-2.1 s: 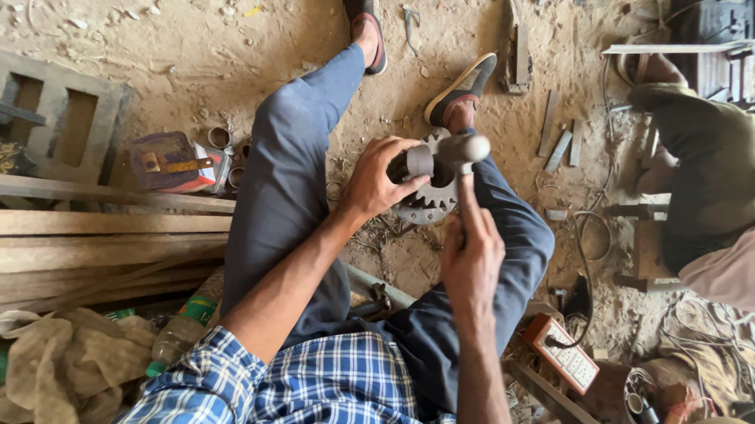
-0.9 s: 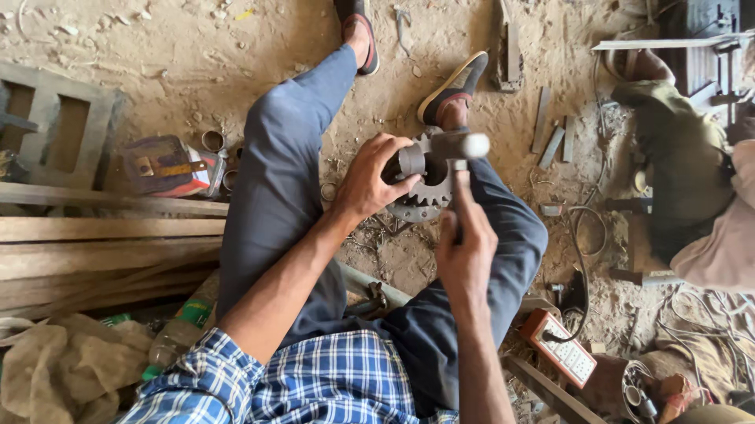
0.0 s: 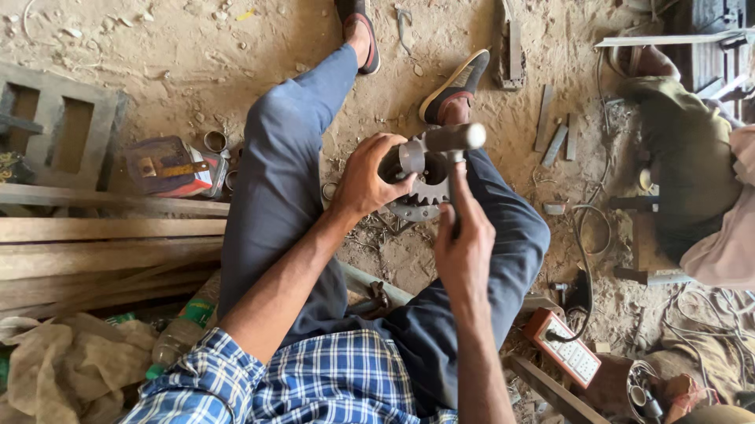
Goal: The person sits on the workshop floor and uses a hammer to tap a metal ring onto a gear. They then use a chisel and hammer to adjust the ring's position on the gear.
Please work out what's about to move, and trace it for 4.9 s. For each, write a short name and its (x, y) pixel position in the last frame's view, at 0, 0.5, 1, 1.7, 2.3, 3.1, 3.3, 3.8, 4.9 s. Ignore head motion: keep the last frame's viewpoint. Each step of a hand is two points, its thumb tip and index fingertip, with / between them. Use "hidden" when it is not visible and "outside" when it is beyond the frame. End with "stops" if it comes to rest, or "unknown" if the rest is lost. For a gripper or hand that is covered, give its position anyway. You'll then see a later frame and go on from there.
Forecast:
ball-peen hammer: (454, 155) (457, 147) (488, 148) (459, 165) (463, 175) (447, 191) (447, 190) (445, 189) (453, 189)
metal ring: (406, 160) (405, 164) (401, 164) (388, 161) (385, 160) (392, 151) (403, 148) (396, 150) (410, 170)
left hand: (414, 175)/(407, 139) (411, 179)/(407, 140) (414, 174)/(395, 151) (409, 161)/(393, 154) (404, 154)/(395, 169) (380, 146)/(404, 136) (410, 165)/(398, 126) (415, 173)/(398, 130) (422, 190)/(417, 149)
right hand: (451, 201)/(465, 160) (448, 199)/(463, 154) (471, 204)/(492, 162) (451, 212)/(466, 172) (445, 219)/(466, 181) (431, 230)/(461, 192) (433, 233)/(457, 196) (435, 238)/(460, 196) (441, 236)/(465, 194)

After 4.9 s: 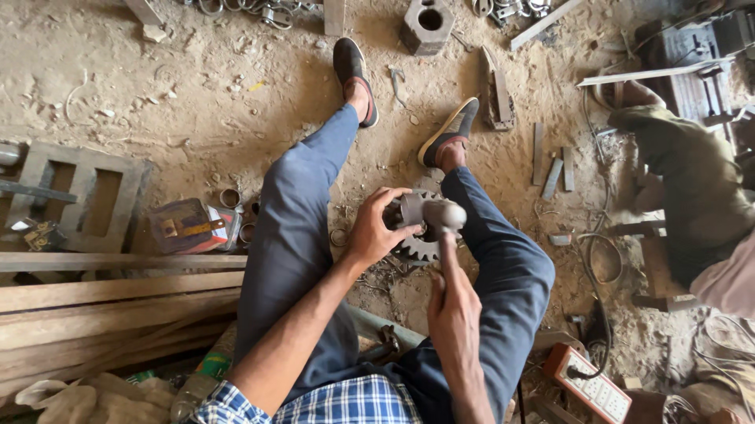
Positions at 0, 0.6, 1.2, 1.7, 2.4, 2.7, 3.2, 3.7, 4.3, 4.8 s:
ball-peen hammer: (445, 227) (452, 221) (456, 209) (437, 220) (435, 220) (445, 211) (458, 209) (428, 218) (427, 212) (450, 207)
right hand: (439, 273)/(456, 231) (445, 263)/(461, 223) (448, 256)/(464, 213) (439, 261)/(444, 218) (432, 265)/(442, 223) (439, 260)/(451, 220) (452, 257)/(464, 216) (434, 259)/(439, 215) (433, 257)/(438, 214) (441, 258)/(452, 215)

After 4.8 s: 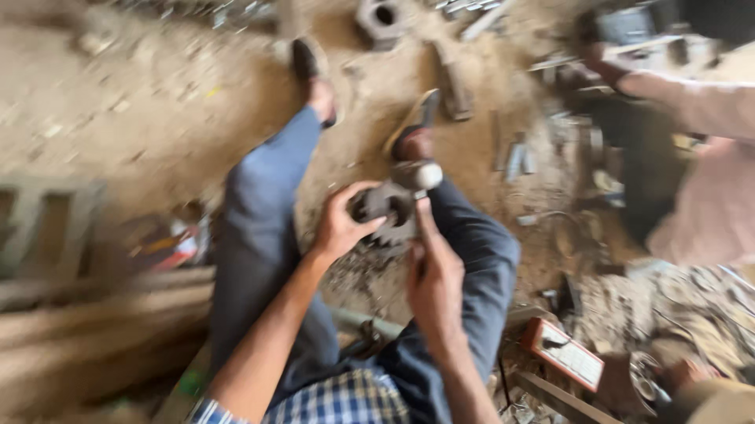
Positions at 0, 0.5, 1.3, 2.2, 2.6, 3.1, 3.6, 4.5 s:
ball-peen hammer: (419, 191) (400, 202) (391, 219) (388, 227) (389, 228) (392, 227) (391, 232) hidden
metal ring: (369, 205) (368, 212) (334, 216) (331, 220) (341, 213) (337, 191) (203, 257) hidden
left hand: (382, 220)/(377, 186) (375, 228)/(371, 192) (319, 187)/(344, 206) (322, 198)/(341, 207) (333, 202)/(348, 192) (347, 192)/(337, 176) (220, 256)/(200, 250) (370, 89)/(379, 84)
right hand: (415, 242)/(421, 198) (408, 257)/(419, 210) (402, 266)/(411, 226) (400, 271)/(407, 229) (402, 269)/(406, 228) (402, 270)/(407, 228) (406, 272)/(412, 230) (464, 159)/(464, 159)

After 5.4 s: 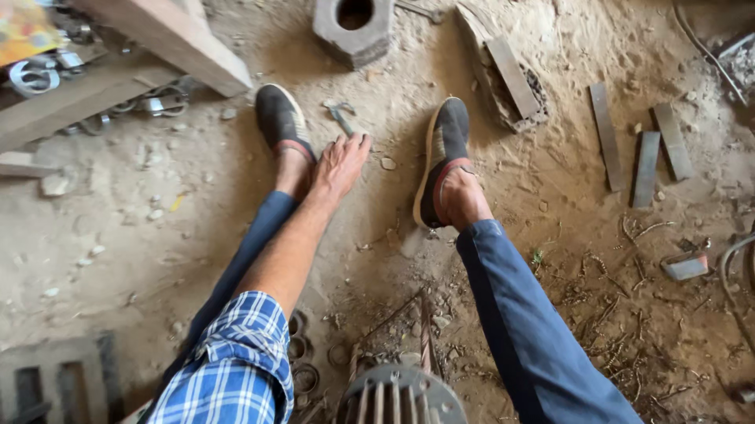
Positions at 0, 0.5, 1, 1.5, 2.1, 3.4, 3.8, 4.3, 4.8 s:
ball-peen hammer: hidden (392, 418) outside outside outside outside outside outside outside
bent flat metal strip: (342, 119) (378, 162) (360, 268) outside outside hidden outside (347, 376) (355, 370)
left hand: (355, 154)/(364, 137) (365, 149)/(365, 147) (272, 302)/(286, 299) outside outside outside outside outside outside
right hand: (487, 223)/(484, 228) (444, 212)/(447, 219) outside/(402, 408) outside outside outside outside outside outside

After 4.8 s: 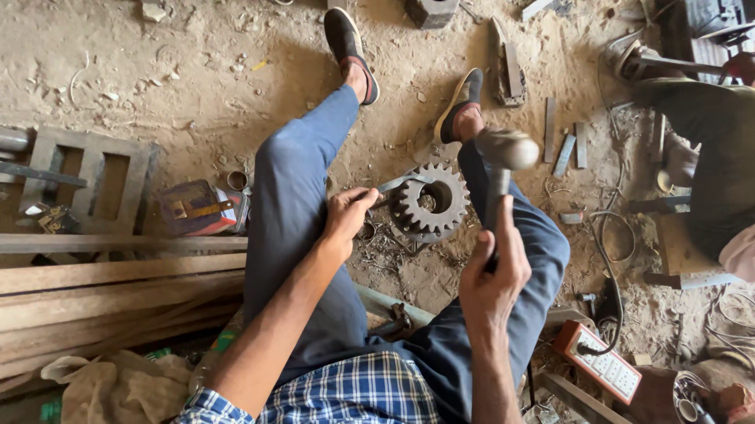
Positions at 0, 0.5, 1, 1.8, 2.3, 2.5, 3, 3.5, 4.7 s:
ball-peen hammer: (501, 174) (440, 184) (550, 161) (491, 168) (449, 191) (456, 195) (689, 243) (468, 190) (731, 296)
bent flat metal strip: (399, 181) (402, 181) (399, 180) (405, 181) (401, 182) (409, 183) (410, 182) (414, 182) (420, 176)
left hand: (375, 193)/(379, 195) (380, 194)/(382, 191) (376, 192)/(380, 192) (379, 193)/(384, 193) (385, 192)/(386, 192) (383, 192)/(386, 190) (386, 194)/(391, 197) (389, 192)/(392, 193) (394, 188)/(395, 191)
right hand: (488, 231)/(509, 200) (445, 234)/(451, 200) (514, 231)/(551, 201) (482, 224)/(502, 189) (449, 239)/(457, 203) (457, 236)/(463, 200) (548, 270)/(603, 249) (465, 234)/(485, 196) (691, 265)/(672, 259)

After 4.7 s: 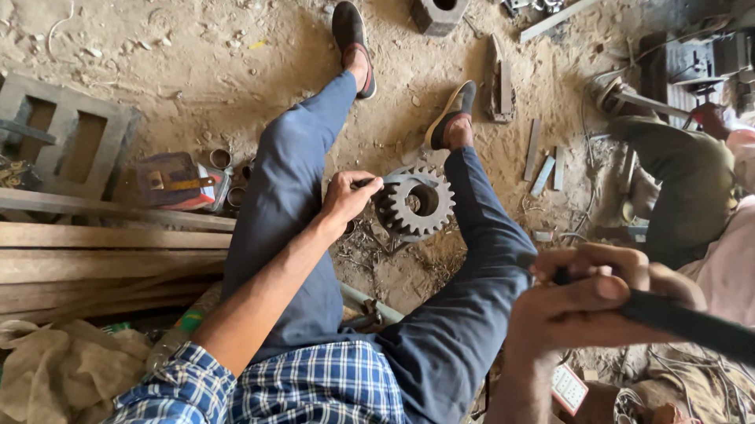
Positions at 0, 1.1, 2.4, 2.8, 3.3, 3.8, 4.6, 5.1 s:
ball-peen hammer: (684, 323) (432, 204) (681, 267) (424, 199) (658, 212) (456, 191) (455, 188) (625, 200)
left hand: (379, 185)/(379, 188) (386, 190)/(383, 194) (378, 184)/(374, 194) (375, 184)/(371, 190) (378, 187)/(372, 205) (379, 188)/(373, 205) (385, 188)/(376, 200) (384, 185)/(368, 207)
right hand: (647, 293)/(632, 286) (426, 262)/(447, 245) (625, 290)/(610, 256) (424, 248)/(437, 244) (599, 259)/(553, 251) (456, 236)/(445, 258) (458, 236)/(445, 254) (534, 250)/(510, 248)

